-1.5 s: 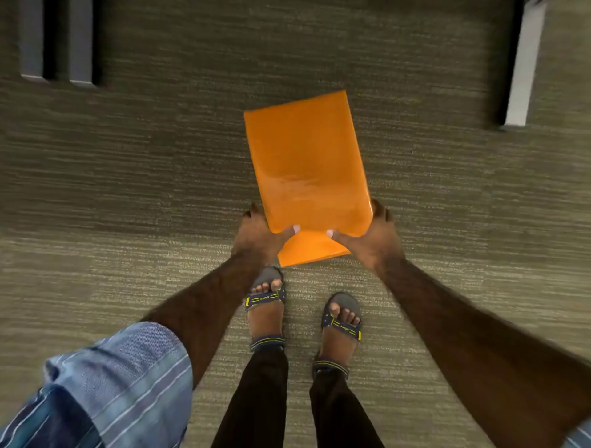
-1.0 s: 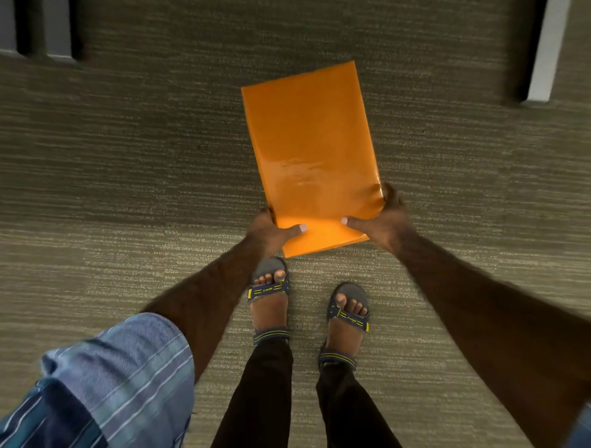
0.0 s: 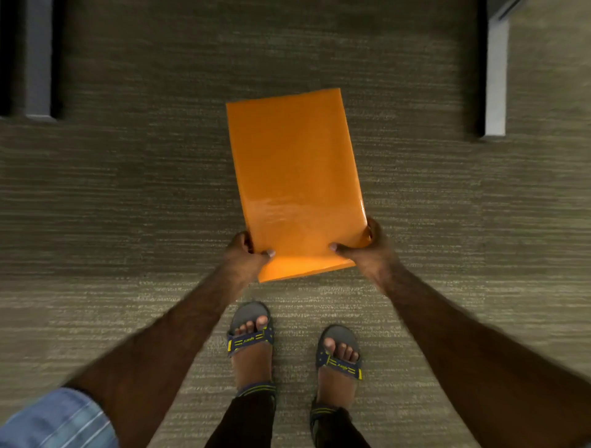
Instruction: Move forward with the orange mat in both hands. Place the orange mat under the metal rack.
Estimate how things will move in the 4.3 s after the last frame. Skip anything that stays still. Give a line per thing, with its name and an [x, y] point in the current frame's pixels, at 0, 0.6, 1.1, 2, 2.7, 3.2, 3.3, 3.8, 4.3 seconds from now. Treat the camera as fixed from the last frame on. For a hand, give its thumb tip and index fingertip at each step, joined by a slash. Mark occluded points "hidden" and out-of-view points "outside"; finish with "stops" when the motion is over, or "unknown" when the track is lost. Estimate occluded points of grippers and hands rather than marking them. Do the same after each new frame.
orange box-shaped mat: [297, 183] [316, 116] [317, 117] [310, 107] [315, 118] [319, 120] [326, 119] [392, 96] [455, 65]
left hand: [275, 249]/[258, 234] [277, 167]/[267, 155] [277, 166]/[267, 155] [251, 165]/[223, 158] [283, 183]/[285, 196] [292, 182]/[285, 181] [297, 180]/[289, 178] [356, 152]/[345, 147] [421, 114]/[407, 112]
right hand: [331, 246]/[359, 219] [339, 172]/[370, 155] [339, 177]/[368, 155] [331, 190]/[365, 165] [343, 179]/[367, 176] [351, 175]/[368, 173] [357, 172]/[373, 170] [424, 149]/[435, 151] [492, 108]/[497, 113]

